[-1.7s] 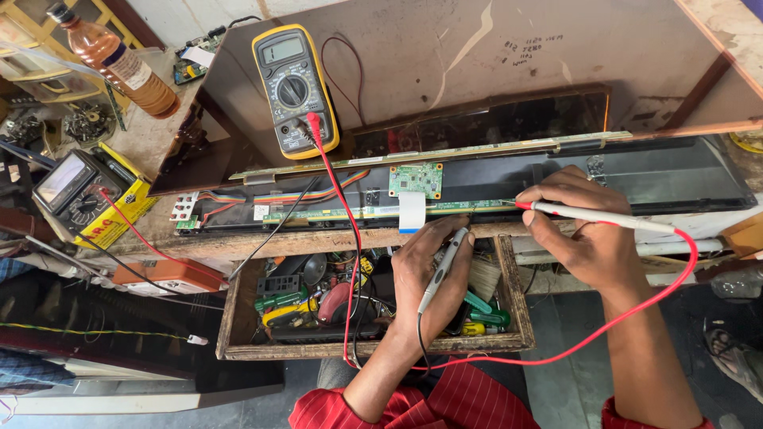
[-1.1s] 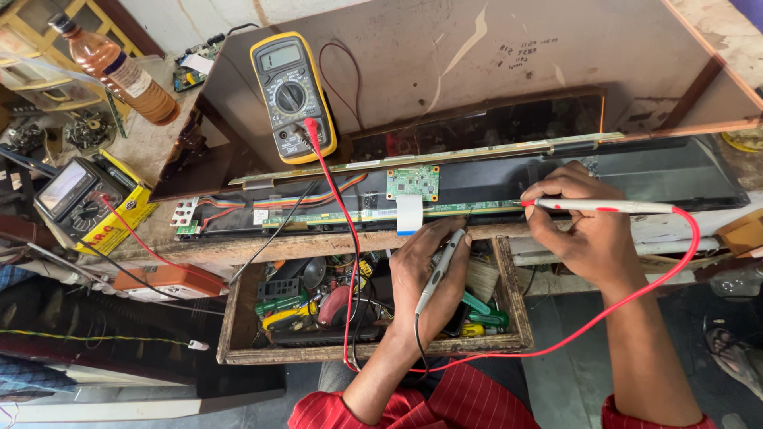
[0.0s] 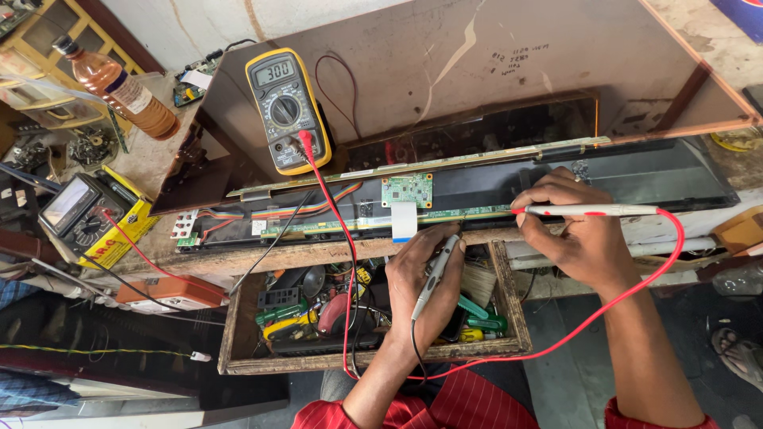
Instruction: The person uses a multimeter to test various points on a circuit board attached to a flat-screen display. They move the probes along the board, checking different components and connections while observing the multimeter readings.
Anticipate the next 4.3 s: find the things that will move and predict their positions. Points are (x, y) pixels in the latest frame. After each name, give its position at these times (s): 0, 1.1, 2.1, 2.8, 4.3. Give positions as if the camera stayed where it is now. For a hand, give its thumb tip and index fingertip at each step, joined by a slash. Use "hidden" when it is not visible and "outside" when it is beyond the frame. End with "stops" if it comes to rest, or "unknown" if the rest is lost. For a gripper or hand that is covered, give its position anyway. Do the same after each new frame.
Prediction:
grey test probe with red tip and red lead: (584, 211) (567, 222) (564, 224) (562, 224) (555, 217)
grey test probe with black lead: (436, 274) (455, 273) (453, 271) (452, 271) (440, 272)
left hand: (459, 245)/(455, 225) (476, 244)/(474, 223) (474, 243)/(474, 222) (473, 243)/(471, 222) (463, 244)/(460, 222)
right hand: (523, 218)/(519, 207) (505, 220)/(507, 204) (502, 223)/(503, 207) (500, 223)/(501, 207) (497, 221)/(495, 206)

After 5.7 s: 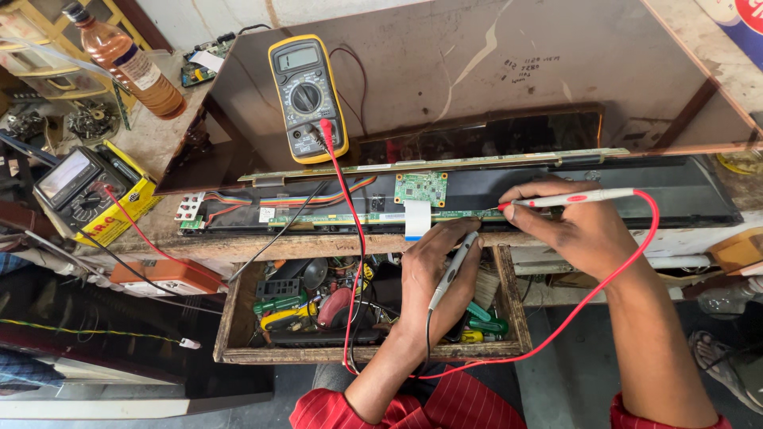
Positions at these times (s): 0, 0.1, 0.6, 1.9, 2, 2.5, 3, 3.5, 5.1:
grey test probe with red tip and red lead: (565, 199) (566, 197) (569, 199) (570, 200) (569, 200) (568, 200) (568, 199) (568, 199) (609, 283)
right hand: (510, 214)/(506, 204) (509, 213)/(505, 203) (510, 213)/(507, 205) (512, 214)/(508, 205) (510, 214)/(508, 205) (511, 214)/(507, 205) (508, 214)/(506, 205) (511, 213)/(506, 204) (573, 256)/(583, 236)

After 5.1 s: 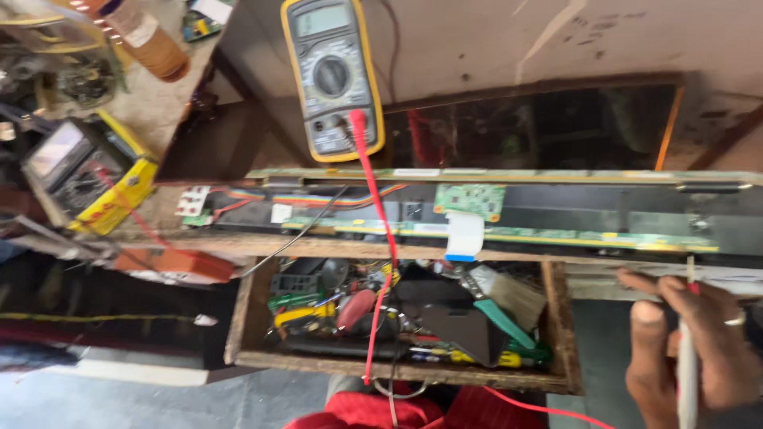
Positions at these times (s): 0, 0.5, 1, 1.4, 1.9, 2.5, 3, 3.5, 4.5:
grey test probe with red tip and red lead: (688, 355) (632, 343) (600, 320) (586, 317) stops
grey test probe with black lead: hidden hidden (459, 369) (457, 377) (446, 379) stops
right hand: (638, 311)/(654, 287) (591, 286)/(593, 250) (550, 279)/(560, 258) (537, 279)/(545, 257) (534, 281)/(541, 256) stops

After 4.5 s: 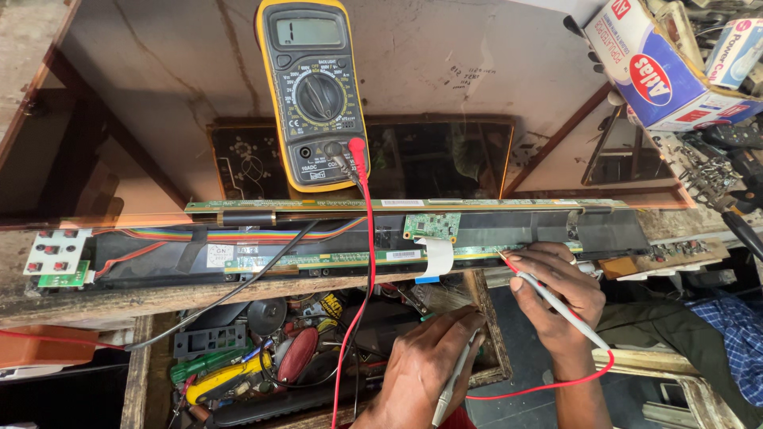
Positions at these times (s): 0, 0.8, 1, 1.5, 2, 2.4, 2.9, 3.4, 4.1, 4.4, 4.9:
grey test probe with black lead: (453, 379) (459, 377) (459, 375) (484, 358) (492, 334) (488, 333) stops
left hand: (475, 341)/(479, 314) (483, 339)/(484, 311) (485, 340)/(487, 315) (499, 313)/(506, 293) (503, 294)/(508, 272) (500, 293)/(503, 272) stops

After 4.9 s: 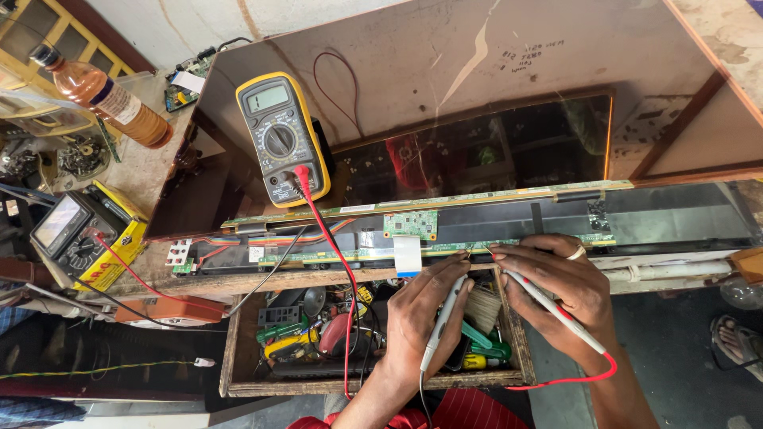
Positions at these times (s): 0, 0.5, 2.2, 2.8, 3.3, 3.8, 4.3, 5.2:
grey test probe with red tip and red lead: (550, 304) (550, 304) (550, 306) (551, 306) (553, 307) (556, 311) (709, 344) outside
grey test probe with black lead: (444, 321) (443, 320) (442, 321) (442, 321) (434, 313) (431, 344) (440, 347) (454, 351)
left hand: (466, 285)/(464, 263) (467, 285)/(465, 264) (466, 287)/(464, 264) (468, 286)/(466, 263) (468, 284)/(464, 260) (476, 324)/(478, 300) (326, 287)/(323, 271) (476, 346)/(475, 325)
right hand: (501, 280)/(498, 259) (502, 278)/(498, 257) (500, 280)/(497, 259) (500, 280)/(497, 259) (501, 278)/(499, 260) (503, 278)/(500, 260) (670, 297)/(678, 279) outside

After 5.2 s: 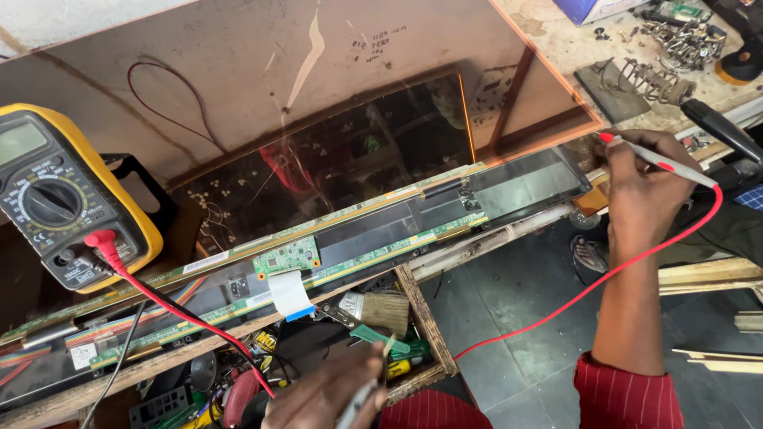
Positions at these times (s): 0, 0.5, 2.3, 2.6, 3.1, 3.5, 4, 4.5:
grey test probe with red tip and red lead: (657, 160) (653, 158) (569, 244) (482, 279) (456, 262) (453, 259) stops
grey test probe with black lead: (361, 399) (344, 377) (319, 386) (327, 382) (329, 378) (332, 373) stops
left hand: (384, 381)/(376, 359) (371, 349)/(365, 328) (345, 330)/(335, 307) (349, 334)/(342, 307) (352, 334)/(344, 306) (354, 331)/(347, 303) stops
right hand: (615, 145)/(618, 145) (613, 148)/(617, 147) (554, 246)/(556, 224) (431, 283)/(426, 258) (408, 272)/(401, 255) (406, 273)/(397, 252) stops

